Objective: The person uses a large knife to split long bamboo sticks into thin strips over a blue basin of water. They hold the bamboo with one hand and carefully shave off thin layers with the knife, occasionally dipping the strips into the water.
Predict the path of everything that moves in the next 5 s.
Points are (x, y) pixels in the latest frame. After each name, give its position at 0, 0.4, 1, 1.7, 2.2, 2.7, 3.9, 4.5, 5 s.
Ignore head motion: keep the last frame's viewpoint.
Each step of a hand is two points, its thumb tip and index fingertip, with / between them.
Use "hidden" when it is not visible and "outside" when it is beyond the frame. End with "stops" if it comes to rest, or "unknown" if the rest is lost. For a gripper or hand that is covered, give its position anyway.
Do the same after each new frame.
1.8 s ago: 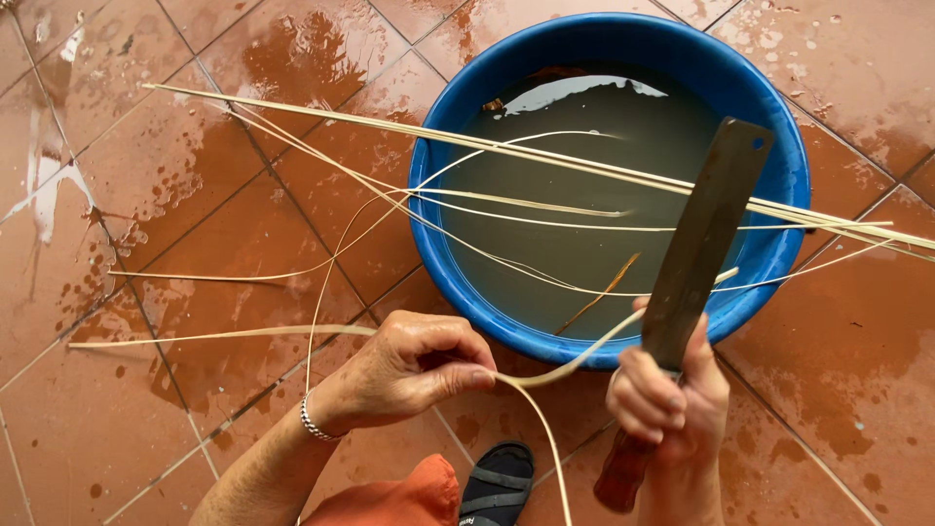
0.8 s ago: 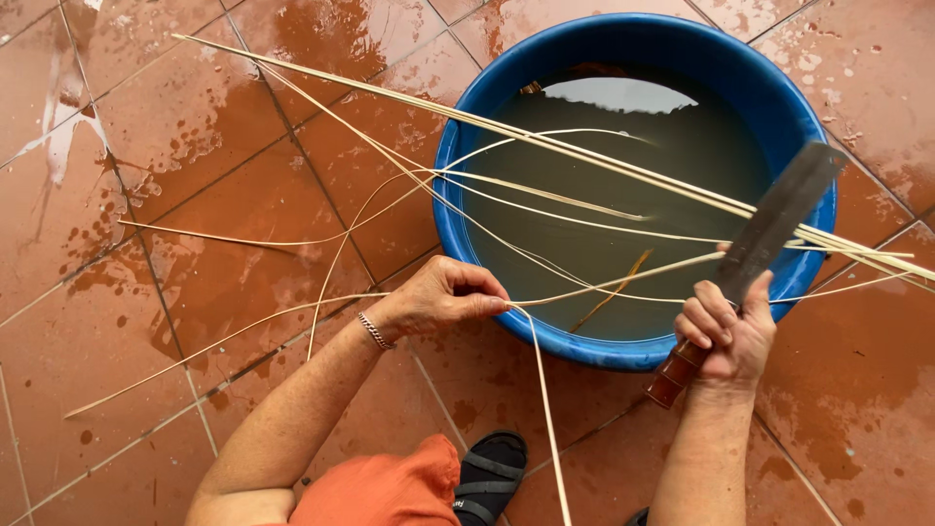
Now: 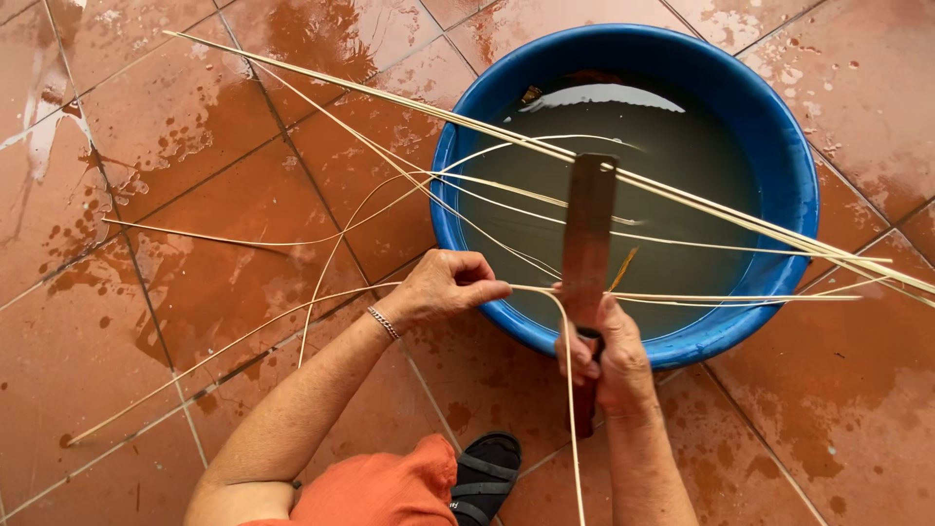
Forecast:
large knife with wooden handle: (584, 285) (614, 270) (624, 260) (572, 286) (479, 407) hidden (689, 272) (688, 263) (563, 278)
long bamboo strip: (504, 288) (500, 273) (480, 260) (538, 287) (556, 480) (507, 521) (518, 308) (503, 286) (536, 287)
left hand: (505, 290)/(489, 293) (500, 276)/(477, 278) (479, 261)/(475, 260) (541, 288)/(540, 287) (448, 465)/(432, 456) (434, 463)/(429, 450) (506, 304)/(500, 307) (494, 288)/(497, 291) (524, 286)/(516, 287)
right hand: (612, 291)/(557, 289) (642, 268)/(586, 267) (652, 246)/(602, 249) (601, 289)/(548, 291) (630, 447)/(572, 517) unknown

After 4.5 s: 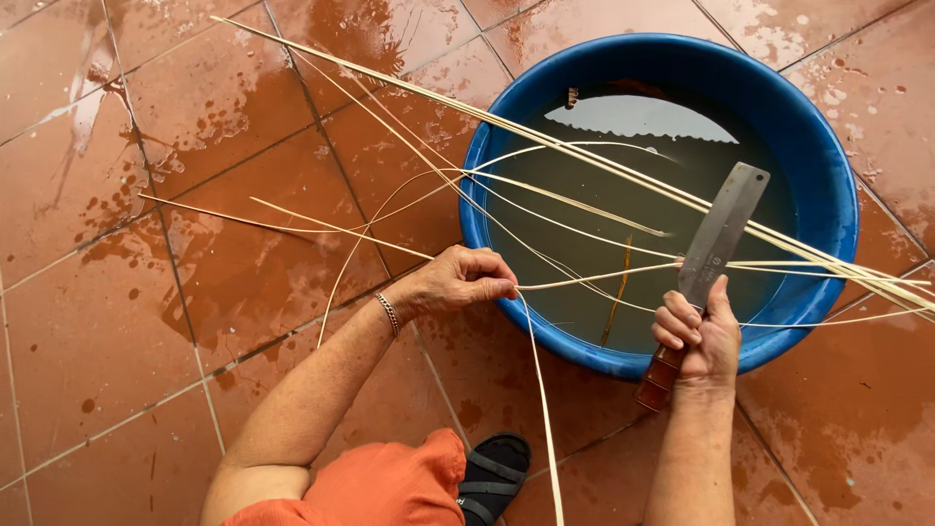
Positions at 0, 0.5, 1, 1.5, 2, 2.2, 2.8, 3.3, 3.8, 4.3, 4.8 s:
large knife with wooden handle: (706, 278) (579, 284) (580, 274) (597, 272) (589, 275) (568, 293) (451, 454) (671, 390) (726, 300) (700, 271) (692, 283)
long bamboo strip: (519, 289) (552, 291) (522, 280) (510, 271) (539, 269) (578, 287) outside (596, 459) (569, 335) (561, 305) (554, 284)
left hand: (509, 290)/(512, 293) (540, 289)/(531, 290) (513, 279)/(514, 279) (499, 271)/(498, 271) (505, 268)/(504, 269) (529, 285)/(527, 285) (548, 465)/(540, 446) (525, 395)/(527, 376) (558, 336)/(549, 330) (512, 284)/(508, 287) (541, 284)/(530, 286)
right hand: (731, 274)/(685, 264) (615, 296)/(555, 283) (608, 275)/(557, 274) (622, 260)/(578, 261) (619, 273)/(567, 262) (592, 293)/(540, 284) (616, 525)/(574, 521) (712, 469)/(617, 459) (752, 330)/(678, 309) (727, 281)/(676, 267) (714, 307)/(640, 270)

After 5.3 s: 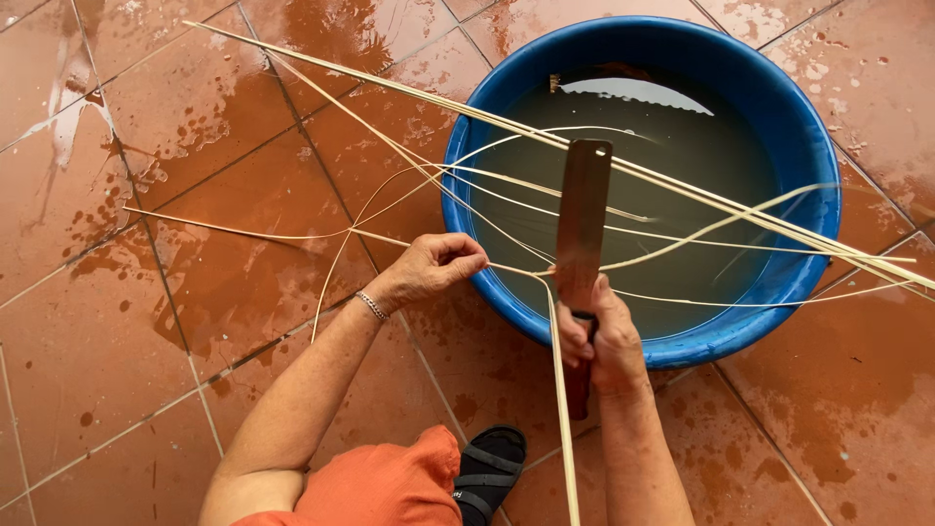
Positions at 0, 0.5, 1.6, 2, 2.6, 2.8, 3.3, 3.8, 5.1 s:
large knife with wooden handle: (579, 270) (588, 268) (537, 260) (561, 251) (562, 256) (540, 272) (521, 285) (475, 282) (562, 305)
long bamboo strip: (544, 276) (513, 271) (524, 264) (520, 255) (545, 261) (591, 247) (609, 252) (581, 237) (374, 221)
left hand: (487, 266)/(485, 269) (492, 274)/(471, 276) (512, 263)/(489, 270) (497, 252)/(484, 259) (485, 253)/(479, 257) (493, 253)/(490, 260) (510, 256)/(495, 221) (549, 253)/(547, 252) (247, 238)/(242, 225)
right hand: (605, 276)/(552, 275) (610, 256)/(569, 257) (556, 253)/(517, 258) (577, 232)/(539, 244) (583, 244)/(537, 247) (559, 257)/(513, 258) (538, 268)/(512, 281) (494, 295)/(483, 326) (578, 298)/(534, 303)

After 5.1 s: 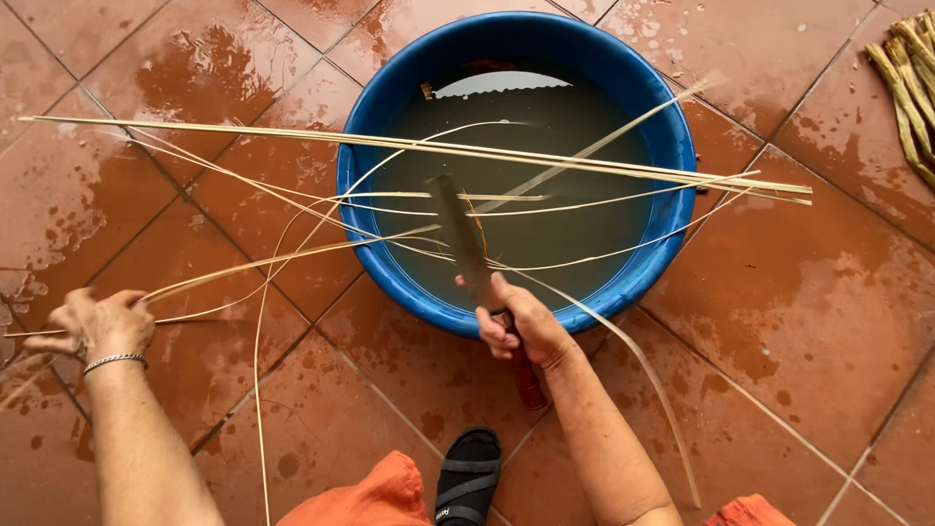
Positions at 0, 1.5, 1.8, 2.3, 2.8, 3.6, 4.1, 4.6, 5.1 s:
large knife with wooden handle: (482, 285) (889, 326) (692, 298) (768, 345) (717, 334) (757, 272) (771, 263) (707, 257) (706, 290)
long bamboo strip: (292, 256) (389, 221) (353, 232) hidden hidden hidden hidden hidden hidden
bunch of thin bamboo strips: (358, 205) (381, 220) (348, 233) (363, 243) (392, 241) (430, 271) (422, 270) (435, 289) (434, 323)
left hand: (154, 306)/(145, 294) (427, 211)/(428, 205) (382, 229)/(384, 224) (517, 183)/(500, 163) (526, 187)/(528, 190) (495, 267)/(503, 267) (472, 268)/(481, 268) (498, 297)/(503, 306) (541, 262)/(532, 249)
right hand: (494, 274)/(458, 290) (822, 333)/(827, 323) (672, 300)/(660, 304) (720, 337)/(731, 339) (668, 335)/(671, 324) (698, 256)/(700, 248) (698, 258)/(693, 260) (635, 262)/(630, 269) (646, 287)/(639, 292)

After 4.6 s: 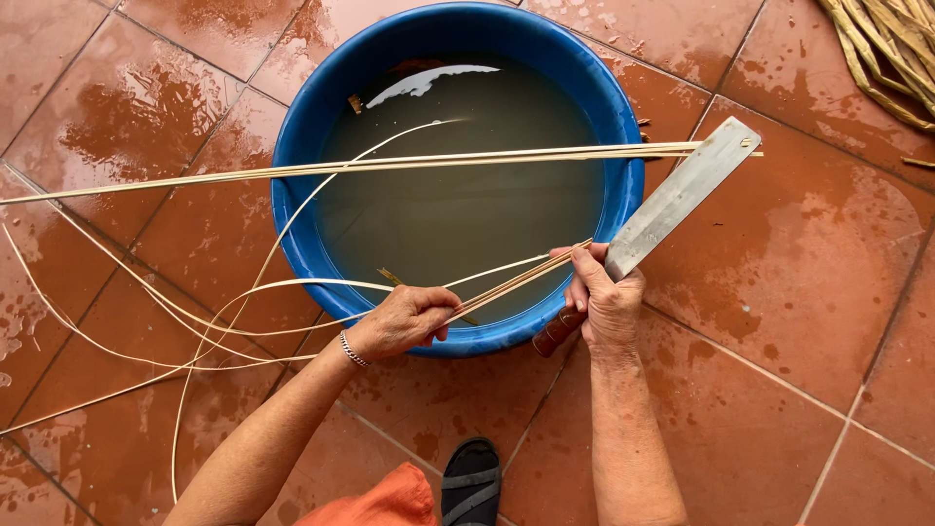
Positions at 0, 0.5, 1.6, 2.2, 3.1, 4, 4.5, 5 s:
large knife with wooden handle: (650, 231) (658, 263) (615, 246) (621, 247) (617, 222) (656, 206) (678, 203) (667, 210)
bunch of thin bamboo strips: (373, 321) (382, 356) (343, 390) (324, 387) (320, 391) (363, 354) stops
left hand: (453, 308)/(462, 314) (496, 259)/(487, 247) (447, 244)/(442, 235) (344, 270)/(344, 262) (375, 274)/(379, 267) (420, 328)/(431, 316) (406, 335)/(410, 328) (391, 335)/(399, 326)
right hand: (580, 248)/(577, 256) (599, 270)/(594, 276) (571, 253)/(563, 260) (576, 256)/(567, 263) (569, 228)/(558, 238) (623, 194)/(610, 195) (638, 191)/(625, 191) (631, 199)/(614, 199)

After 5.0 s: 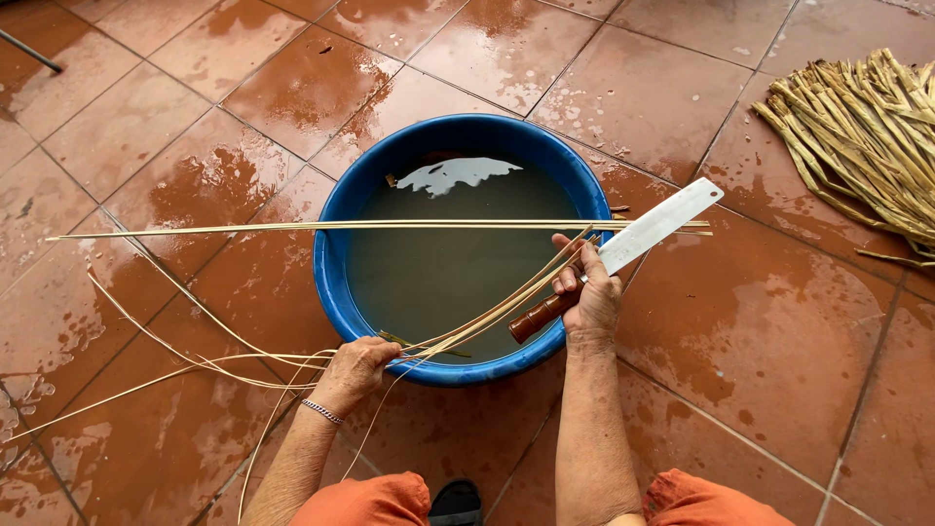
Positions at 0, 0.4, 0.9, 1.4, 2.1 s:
large knife with wooden handle: (621, 254) (604, 256) (546, 243) (533, 245) hidden
bunch of thin bamboo strips: (365, 358) (382, 372) (355, 363) (331, 359) (380, 314)
left hand: (390, 356)/(399, 350) (399, 357)/(415, 313) (470, 289)/(478, 283) (453, 287)/(458, 274) (381, 322)/(375, 317)
right hand: (592, 245)/(579, 244) (572, 247)/(563, 251) (533, 250)/(520, 247) (516, 264)/(510, 248) unknown

